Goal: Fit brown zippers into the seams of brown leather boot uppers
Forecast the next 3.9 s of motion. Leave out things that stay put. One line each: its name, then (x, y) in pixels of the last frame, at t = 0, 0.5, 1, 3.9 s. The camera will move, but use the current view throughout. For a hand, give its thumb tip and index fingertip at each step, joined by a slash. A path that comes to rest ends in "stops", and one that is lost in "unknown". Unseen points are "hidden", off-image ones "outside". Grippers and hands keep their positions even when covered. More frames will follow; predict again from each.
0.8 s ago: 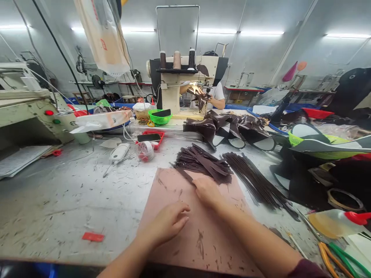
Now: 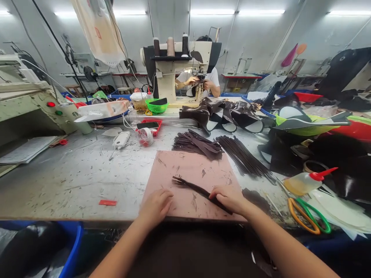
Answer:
brown zipper: (202, 192) (211, 193) (200, 198) (174, 198)
left hand: (169, 200)/(173, 197) (190, 183)/(189, 182) (174, 196)/(172, 199) (163, 181)/(161, 176)
right hand: (216, 195)/(208, 201) (198, 191)/(196, 188) (192, 208)/(187, 201) (201, 165)/(198, 162)

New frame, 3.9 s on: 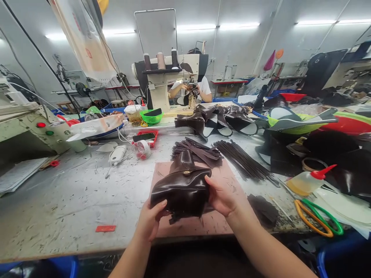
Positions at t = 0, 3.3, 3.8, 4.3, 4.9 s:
brown zipper: (181, 218) hidden (206, 208) (212, 201) (216, 200)
brown leather boot upper with buckle: (182, 185) (193, 176) (193, 176) stops
left hand: (167, 200)/(163, 193) (204, 235)/(197, 208) (214, 242)/(204, 213) (220, 236)/(211, 211) (227, 216)/(221, 197)

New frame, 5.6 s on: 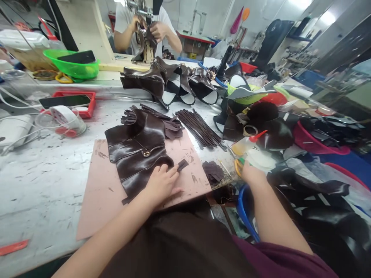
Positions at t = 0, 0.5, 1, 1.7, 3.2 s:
brown zipper: (177, 168) (185, 176) (181, 172) stops
scissors with yellow and green handles: (239, 164) (224, 212) (205, 204) (212, 198) (239, 171)
left hand: (181, 188)/(175, 174) (185, 195)/(184, 184) (176, 185)/(180, 180) (176, 187)/(178, 181) (174, 185)/(178, 176)
right hand: (241, 168)/(242, 162) (217, 212)/(213, 197) (192, 202)/(193, 202) (200, 193)/(200, 196) (208, 168)/(200, 162)

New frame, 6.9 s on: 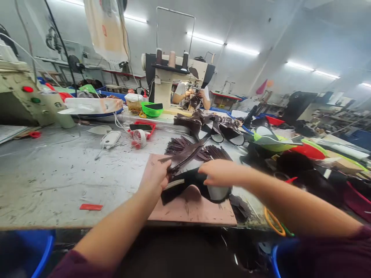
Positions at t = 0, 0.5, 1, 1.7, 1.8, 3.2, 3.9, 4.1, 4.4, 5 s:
brown zipper: (188, 157) (171, 162) (193, 197) (182, 197) (180, 198) (175, 211) (174, 209) (174, 209) (173, 209) (177, 209)
brown leather boot upper with buckle: (192, 175) (175, 172) (187, 207) (192, 196) stops
right hand: (205, 185)/(197, 177) (190, 178)/(184, 179) (203, 211)/(202, 211) (176, 210)/(178, 212) (176, 210)/(180, 214) (177, 215)/(182, 221) (177, 213)/(182, 219) (175, 212)/(182, 217) (175, 212)/(181, 218) (178, 214)/(187, 214)

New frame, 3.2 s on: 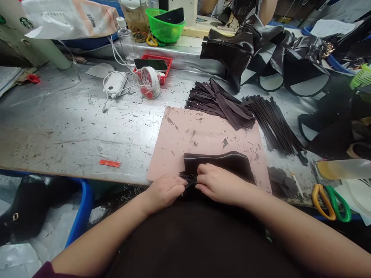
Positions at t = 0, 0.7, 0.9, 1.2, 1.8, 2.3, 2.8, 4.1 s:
brown zipper: (194, 180) (193, 177) (192, 177) (192, 176) (196, 176) (200, 175) (209, 173) (211, 173)
brown leather boot upper with buckle: (219, 170) (218, 170) (218, 168) (217, 168) (216, 168) (213, 169) (213, 170) (212, 167)
left hand: (182, 187)/(184, 191) (178, 188)/(179, 189) (178, 187)/(186, 183) (179, 186)/(186, 183) (184, 193)/(192, 188) (187, 192)/(196, 185) (190, 192)/(199, 184) (204, 190)/(213, 184)
right hand: (197, 186)/(201, 190) (196, 182)/(202, 187) (194, 180)/(201, 184) (194, 179)/(200, 185) (197, 181)/(207, 182) (205, 175)/(210, 178) (213, 179)/(221, 181) (219, 174)/(226, 175)

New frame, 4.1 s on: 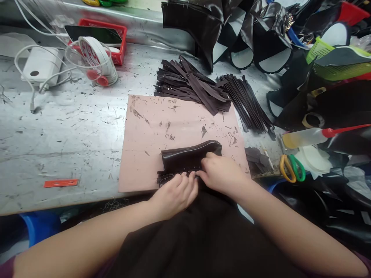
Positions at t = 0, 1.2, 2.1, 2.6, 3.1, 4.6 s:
brown zipper: (192, 171) (194, 169) (193, 168) (208, 168) hidden (204, 196)
brown leather boot upper with buckle: (192, 164) (198, 163) (197, 162) (214, 173) (207, 174) (214, 180)
thin white marking pen: (269, 161) (269, 161) (269, 161) (269, 161) (269, 161) (240, 200)
left hand: (187, 191)/(196, 181) (205, 193)/(212, 181) (210, 192)/(208, 183) (193, 177)/(194, 174) (179, 177)/(173, 168) (197, 208)/(201, 182)
right hand: (201, 169)/(207, 169) (227, 172)/(231, 177) (234, 167)/(236, 173) (234, 147)/(230, 142) (235, 173)/(228, 174) (227, 205)/(225, 211)

